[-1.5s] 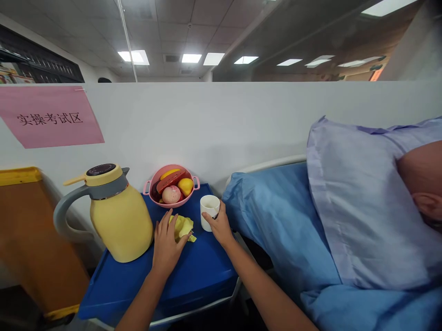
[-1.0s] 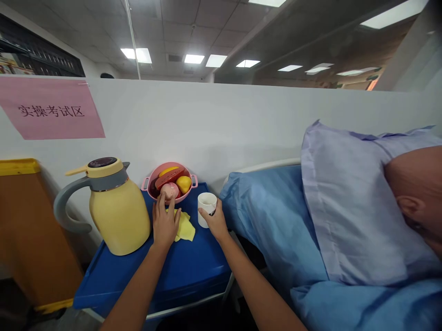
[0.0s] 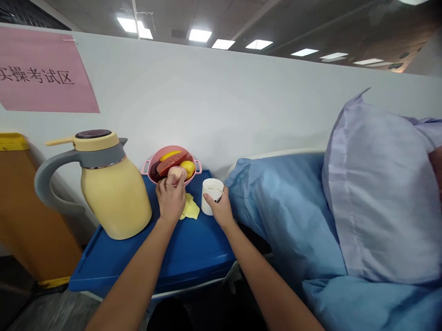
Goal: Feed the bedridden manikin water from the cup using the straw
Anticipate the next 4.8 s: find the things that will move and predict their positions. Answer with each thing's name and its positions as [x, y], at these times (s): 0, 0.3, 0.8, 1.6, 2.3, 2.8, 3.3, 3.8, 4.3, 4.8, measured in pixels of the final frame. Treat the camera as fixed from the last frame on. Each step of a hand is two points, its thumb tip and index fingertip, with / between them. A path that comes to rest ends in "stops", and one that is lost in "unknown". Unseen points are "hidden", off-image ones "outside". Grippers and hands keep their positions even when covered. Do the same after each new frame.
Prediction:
white cup with straw: [212, 196] [212, 196] [212, 196] [212, 197] [213, 198] [211, 201] [210, 199] [209, 218] hidden hidden
yellow thermos jug with grey handle: [113, 187] [113, 187] [113, 187] [113, 187] [113, 187] [113, 187] [97, 205] [48, 233] hidden hidden
left hand: [182, 187]/[183, 173] [180, 186]/[178, 172] [180, 184]/[173, 169] [161, 169]/[162, 163] [169, 210]/[167, 193] [44, 181]/[46, 175] [12, 133]/[38, 186] outside unknown
right hand: [204, 193]/[215, 184] [205, 193]/[215, 184] [205, 194]/[215, 184] [205, 193]/[215, 183] [204, 196]/[216, 184] [209, 222]/[228, 200] [200, 201]/[220, 187] [198, 209]/[212, 196] unknown

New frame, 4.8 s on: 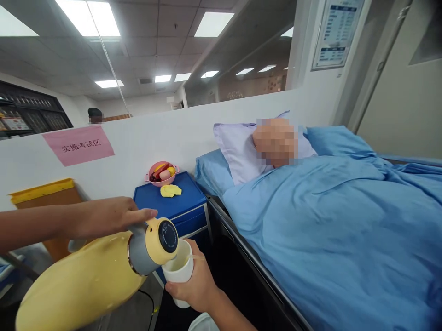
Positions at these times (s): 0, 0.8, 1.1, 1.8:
white cup with straw: [179, 272] [192, 264] [191, 264] [195, 261]
yellow thermos jug with grey handle: [122, 223] [118, 259] [115, 259] [118, 252]
right hand: [164, 289]/[175, 248] [180, 274]/[187, 241] [179, 277]/[187, 241] [181, 274]/[190, 239]

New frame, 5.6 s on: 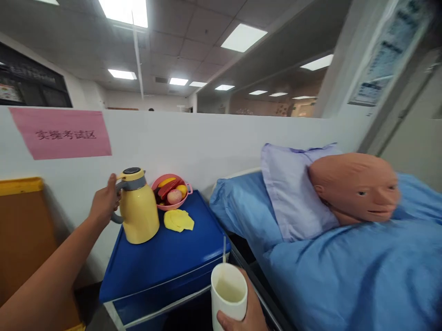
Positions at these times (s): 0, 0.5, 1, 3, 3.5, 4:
white cup with straw: hidden outside outside [440, 263] [440, 264] outside
yellow cloth: [178, 221] [197, 225] [215, 229] [327, 220] stops

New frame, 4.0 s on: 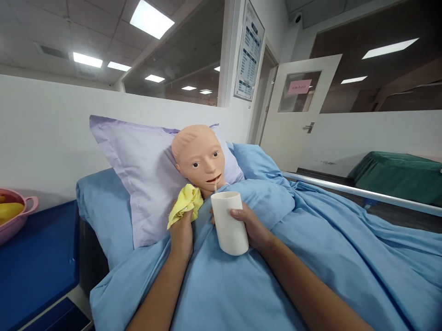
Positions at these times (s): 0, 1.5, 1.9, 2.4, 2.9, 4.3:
right hand: [228, 211]/[215, 205] [224, 211]/[214, 204] [224, 211]/[216, 202] [223, 212]/[215, 204] [222, 212]/[215, 203] [229, 211]/[224, 197]

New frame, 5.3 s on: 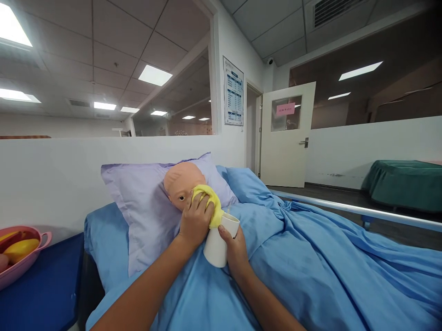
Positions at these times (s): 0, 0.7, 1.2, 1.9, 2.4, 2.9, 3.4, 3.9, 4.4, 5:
yellow cloth: [209, 201] [207, 217] [203, 225] [208, 216] [205, 226] [208, 211] [202, 229] [212, 211] [202, 225] [184, 255]
left hand: [211, 209]/[213, 204] [208, 223]/[212, 218] [205, 232]/[210, 227] [209, 223]/[214, 217] [205, 231]/[210, 224] [209, 218]/[214, 211] [203, 233]/[208, 227] [212, 215]/[217, 208] [204, 230]/[209, 222] [181, 262]/[178, 244]
right hand: [218, 224]/[221, 217] [219, 224]/[222, 216] [217, 226]/[220, 217] [221, 223]/[224, 215] [219, 225]/[221, 216] [218, 225]/[221, 217] [218, 225]/[220, 217] [219, 225]/[222, 216] [217, 226]/[220, 218] [208, 236]/[211, 224]

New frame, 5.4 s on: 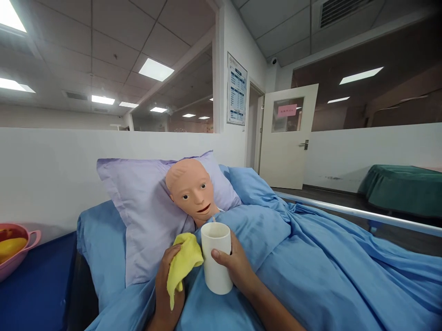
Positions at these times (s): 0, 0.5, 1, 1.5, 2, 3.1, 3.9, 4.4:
yellow cloth: [184, 262] [185, 260] [186, 259] [186, 259] [186, 259] [186, 260] [188, 265] [197, 266]
left hand: [179, 264]/[179, 249] [181, 263]/[182, 250] [181, 265]/[182, 251] [182, 265]/[183, 251] [183, 263]/[184, 250] [184, 264]/[185, 251] [190, 279]/[193, 260] [185, 271]/[205, 244]
right hand: [210, 249]/[209, 233] [212, 240]/[208, 233] [216, 234]/[210, 231] [210, 242]/[208, 232] [208, 246]/[209, 234] [208, 245]/[209, 234] [214, 246]/[215, 231] [220, 241]/[219, 229]

